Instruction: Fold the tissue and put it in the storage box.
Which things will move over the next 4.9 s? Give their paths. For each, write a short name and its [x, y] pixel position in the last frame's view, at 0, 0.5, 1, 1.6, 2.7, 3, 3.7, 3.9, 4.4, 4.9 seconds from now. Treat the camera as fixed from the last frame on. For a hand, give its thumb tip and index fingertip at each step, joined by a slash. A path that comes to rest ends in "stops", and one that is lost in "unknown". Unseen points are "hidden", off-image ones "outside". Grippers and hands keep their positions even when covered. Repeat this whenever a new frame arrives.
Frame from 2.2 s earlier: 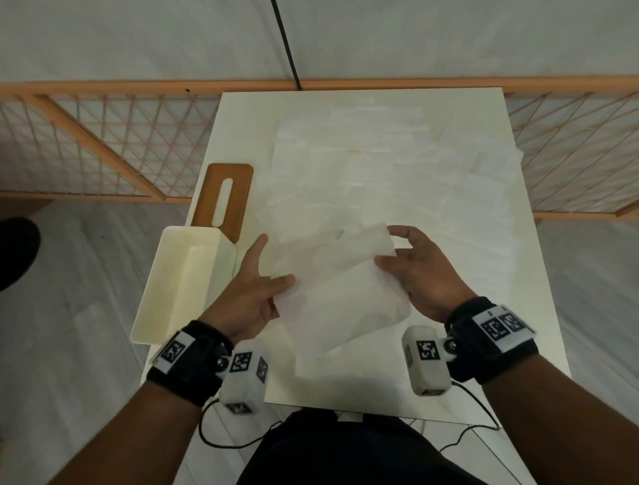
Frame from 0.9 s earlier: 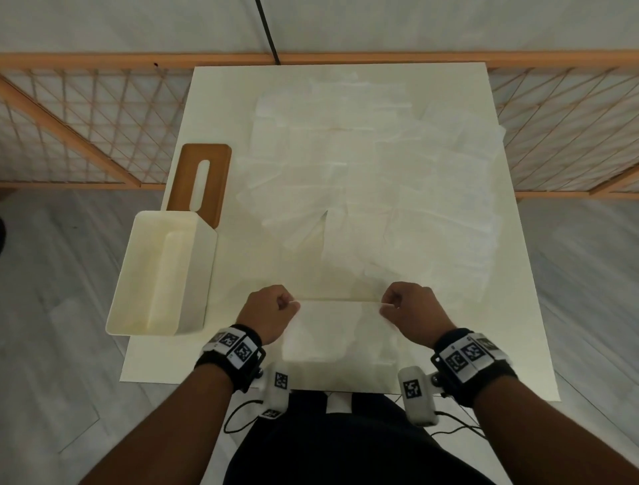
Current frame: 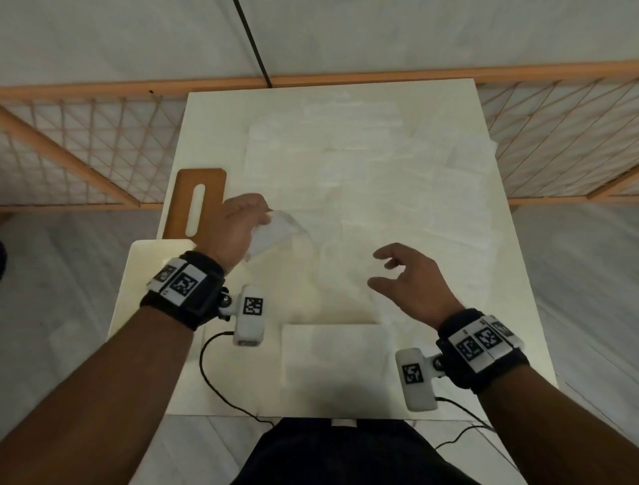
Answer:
white tissue: [285, 235] [278, 258] [319, 304] [323, 283] [327, 322] [326, 322] [334, 360] stops
left hand: [272, 218]/[265, 222] [230, 232]/[248, 244] [265, 294]/[267, 274] [270, 287]/[251, 240] [276, 300]/[270, 271] [276, 305]/[277, 306] [288, 339]/[279, 333] [288, 331]/[280, 322] [327, 275]/[313, 263] [312, 257]/[307, 247]
right hand: [370, 278]/[375, 255] [340, 247]/[335, 220] [359, 275]/[360, 246] [381, 276]/[386, 218] [373, 287]/[372, 257] [375, 302]/[378, 299] [378, 338]/[375, 328] [377, 333]/[377, 318] [387, 311]/[387, 305] [377, 304]/[378, 295]

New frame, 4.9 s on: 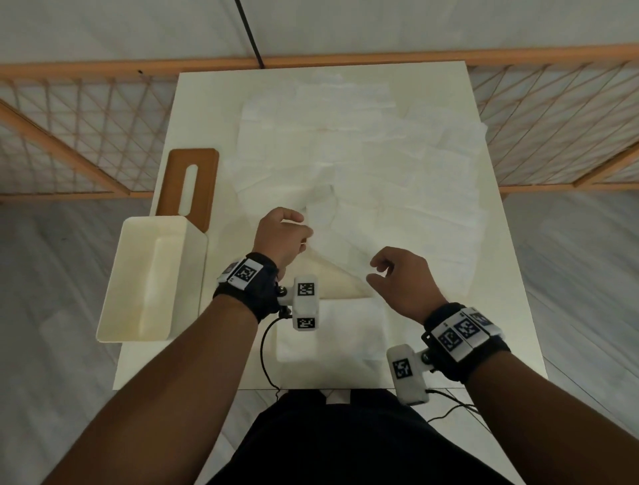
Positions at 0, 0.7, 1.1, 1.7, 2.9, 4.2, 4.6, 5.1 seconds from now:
white tissue: [337, 235] [308, 215] [313, 229] [313, 229] [336, 242] [320, 257] [328, 311] [330, 327]
left hand: [307, 231]/[302, 221] [304, 249]/[306, 236] [299, 250]/[275, 238] [298, 242]/[282, 227] [293, 246]/[290, 224] [269, 248]/[272, 244] [269, 281]/[275, 287] [284, 301]/[282, 304]
right hand: [371, 276]/[372, 267] [312, 262]/[313, 229] [354, 278]/[344, 262] [366, 277]/[358, 270] [364, 226]/[350, 220] [369, 244]/[370, 242] [374, 283]/[377, 286] [372, 305]/[374, 302]

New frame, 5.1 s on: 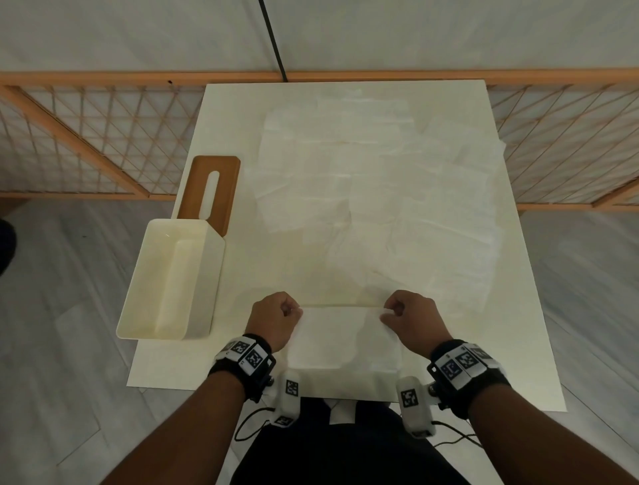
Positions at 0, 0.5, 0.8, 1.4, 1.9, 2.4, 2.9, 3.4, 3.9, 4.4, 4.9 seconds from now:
white tissue: [303, 210] [303, 210] [303, 210] [314, 202] [305, 217] [322, 262] [329, 259] [345, 300] [342, 338] stops
left hand: [297, 308]/[295, 311] [283, 265]/[281, 262] [272, 227]/[270, 216] [276, 197]/[283, 201] [249, 188]/[251, 192] [292, 267]/[284, 241] [286, 256]/[282, 250] [294, 279]/[289, 272] [299, 321]/[298, 318] [303, 300]/[303, 296] [364, 198]/[346, 190]
right hand: [386, 316]/[388, 314] [386, 309]/[389, 298] [391, 297]/[393, 292] [377, 261]/[381, 255] [351, 243]/[344, 202] [365, 237]/[366, 231] [375, 249]/[373, 249] [394, 272]/[391, 272] [383, 320]/[385, 319] [385, 312]/[389, 303] [404, 282]/[407, 281]

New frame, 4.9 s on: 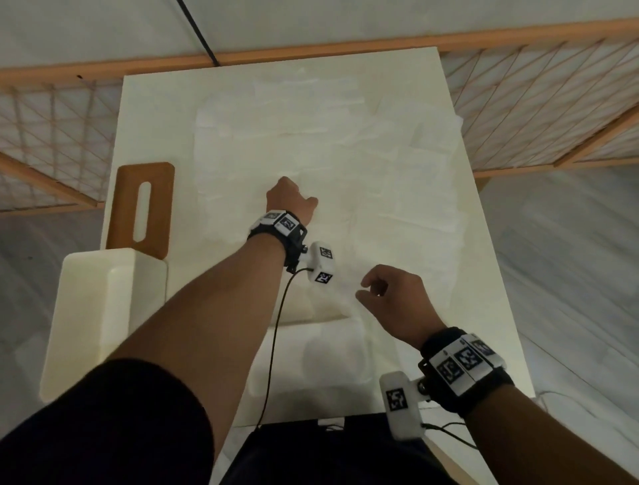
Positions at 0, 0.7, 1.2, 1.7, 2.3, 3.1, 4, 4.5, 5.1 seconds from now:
white tissue: [329, 195] [333, 194] [296, 228] [221, 227] [268, 272] [281, 287] [305, 353] stops
left hand: [314, 198]/[295, 190] [294, 181]/[289, 178] [240, 250]/[240, 230] [193, 254]/[214, 205] [207, 271]/[218, 266] [172, 262]/[195, 281] [257, 360]/[257, 345] [268, 328]/[256, 323] [267, 214]/[265, 215]
right hand: [362, 292]/[365, 290] [358, 254]/[364, 231] [345, 272]/[351, 267] [309, 228]/[281, 251] [306, 254]/[294, 239] [362, 249]/[339, 254] [350, 346]/[344, 335] [350, 339]/[347, 325] [362, 289]/[367, 285]

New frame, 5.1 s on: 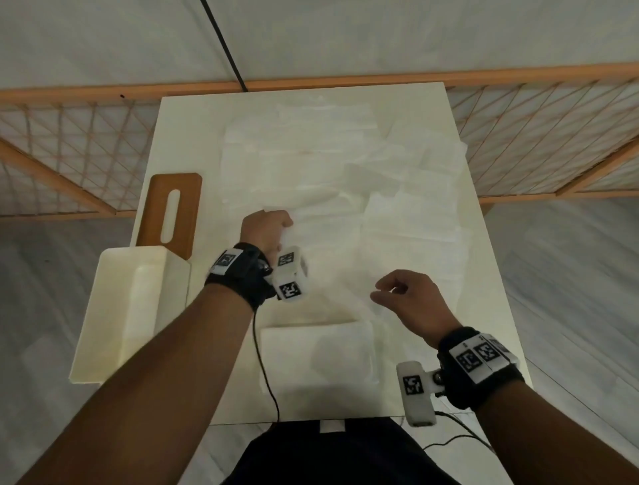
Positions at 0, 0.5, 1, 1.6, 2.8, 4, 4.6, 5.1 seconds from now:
white tissue: [321, 222] [259, 264] [282, 302] [301, 317] [313, 358] stops
white tissue: hidden hidden hidden hidden [266, 226] [283, 216] [257, 263] [322, 305]
left hand: [289, 220]/[287, 221] [226, 272]/[234, 260] [229, 281]/[240, 266] [244, 300]/[248, 297] [267, 352]/[264, 349] [243, 202]/[245, 208] [235, 218]/[228, 226] [278, 333]/[265, 286]
right hand: [373, 292]/[378, 289] [332, 240]/[317, 244] [336, 272]/[323, 260] [372, 257]/[360, 282] [358, 339]/[358, 323] [356, 284]/[359, 279] [295, 275]/[300, 217] [342, 266]/[331, 266]

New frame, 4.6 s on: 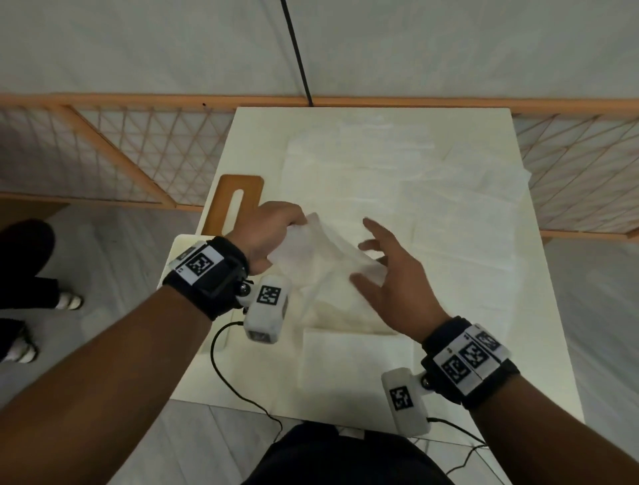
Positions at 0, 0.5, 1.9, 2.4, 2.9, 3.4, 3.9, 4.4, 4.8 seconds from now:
white tissue: [319, 262] [373, 311] [355, 308] [356, 308] [356, 366] stops
white tissue: hidden hidden hidden hidden [382, 258] [382, 258] [382, 258] [391, 245] [355, 244]
left hand: [303, 219]/[297, 225] [327, 332]/[318, 286] [310, 294]/[308, 290] [307, 301]/[298, 284] [312, 337]/[315, 325] [312, 332]/[313, 323] [383, 262]/[364, 246] [382, 231]/[378, 220] [326, 242]/[335, 225]
right hand: [351, 279]/[362, 225] [396, 277]/[385, 276] [400, 295]/[403, 291] [400, 296]/[404, 288] [397, 355]/[399, 340] [398, 353]/[399, 341] [419, 334]/[425, 327] [439, 317]/[446, 317] [411, 244]/[387, 248]

